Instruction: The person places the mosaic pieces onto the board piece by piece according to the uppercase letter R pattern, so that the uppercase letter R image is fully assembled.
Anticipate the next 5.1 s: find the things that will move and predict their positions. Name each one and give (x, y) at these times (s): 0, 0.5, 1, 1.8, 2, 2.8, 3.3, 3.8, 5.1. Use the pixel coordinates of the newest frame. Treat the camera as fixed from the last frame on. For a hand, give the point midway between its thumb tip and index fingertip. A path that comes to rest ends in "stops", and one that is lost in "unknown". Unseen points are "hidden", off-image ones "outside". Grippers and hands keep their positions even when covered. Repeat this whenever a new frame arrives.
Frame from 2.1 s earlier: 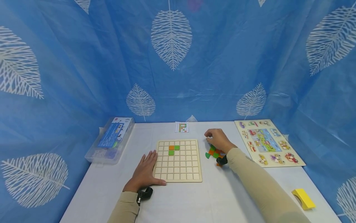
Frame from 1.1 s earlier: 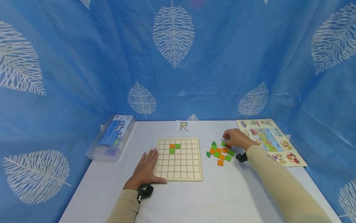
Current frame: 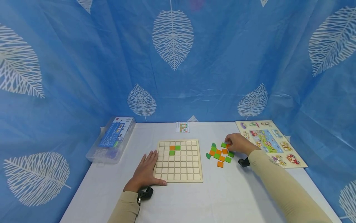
orange square tile: (228, 146) (227, 144) (216, 141) (200, 143) (195, 144) (184, 148) stops
right hand: (228, 147) (226, 144) (216, 141) (199, 142) (195, 143) (184, 147) (183, 147) (185, 147) (213, 140)

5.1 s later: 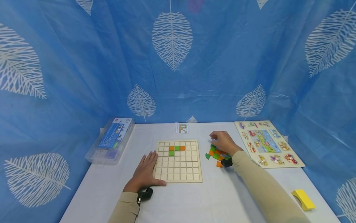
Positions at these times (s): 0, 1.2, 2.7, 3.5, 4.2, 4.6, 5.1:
dark green quarter-circle tile: (212, 146) (212, 146) (213, 145) (211, 145) (201, 146) (198, 145) (194, 146)
right hand: (212, 140) (215, 142) (212, 144) (210, 142) (200, 142) (198, 140) (193, 142)

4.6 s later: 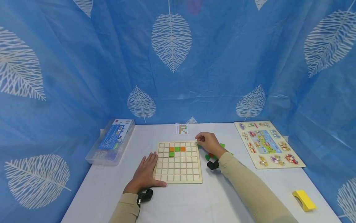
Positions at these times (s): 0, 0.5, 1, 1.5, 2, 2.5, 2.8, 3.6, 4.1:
dark green quarter-circle tile: (199, 146) (194, 147) (189, 149) stops
right hand: (198, 141) (193, 142) (188, 145) (187, 147) (187, 147) (188, 147) (189, 147) (196, 145) (200, 143)

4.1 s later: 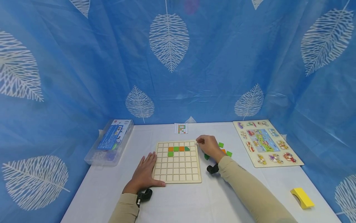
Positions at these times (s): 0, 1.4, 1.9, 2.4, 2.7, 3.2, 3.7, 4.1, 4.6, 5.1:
light green square tile: (221, 145) (221, 145) (221, 145) (221, 145) (221, 144) (220, 144) (217, 143) (213, 144) (208, 145) (201, 146)
right hand: (199, 143) (218, 141) (220, 142) (220, 144) (219, 146) (220, 146) (218, 144) (214, 143) (208, 145) (200, 146)

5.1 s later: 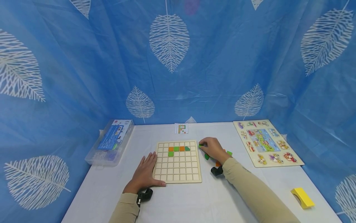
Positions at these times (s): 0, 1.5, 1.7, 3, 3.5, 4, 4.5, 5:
light green square tile: (201, 146) (190, 152) stops
right hand: (201, 146) (190, 154) (189, 154) (188, 154) (190, 152) (198, 147) (204, 149) (205, 150)

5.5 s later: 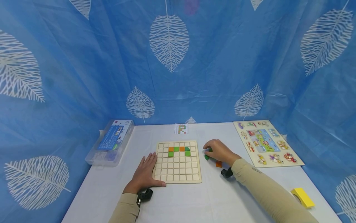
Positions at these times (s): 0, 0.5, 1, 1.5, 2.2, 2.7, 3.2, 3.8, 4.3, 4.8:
dark green quarter-circle tile: (206, 157) (206, 157) (207, 155) (209, 153) (210, 152) (211, 152) (212, 150) (208, 148) (201, 151) (197, 153)

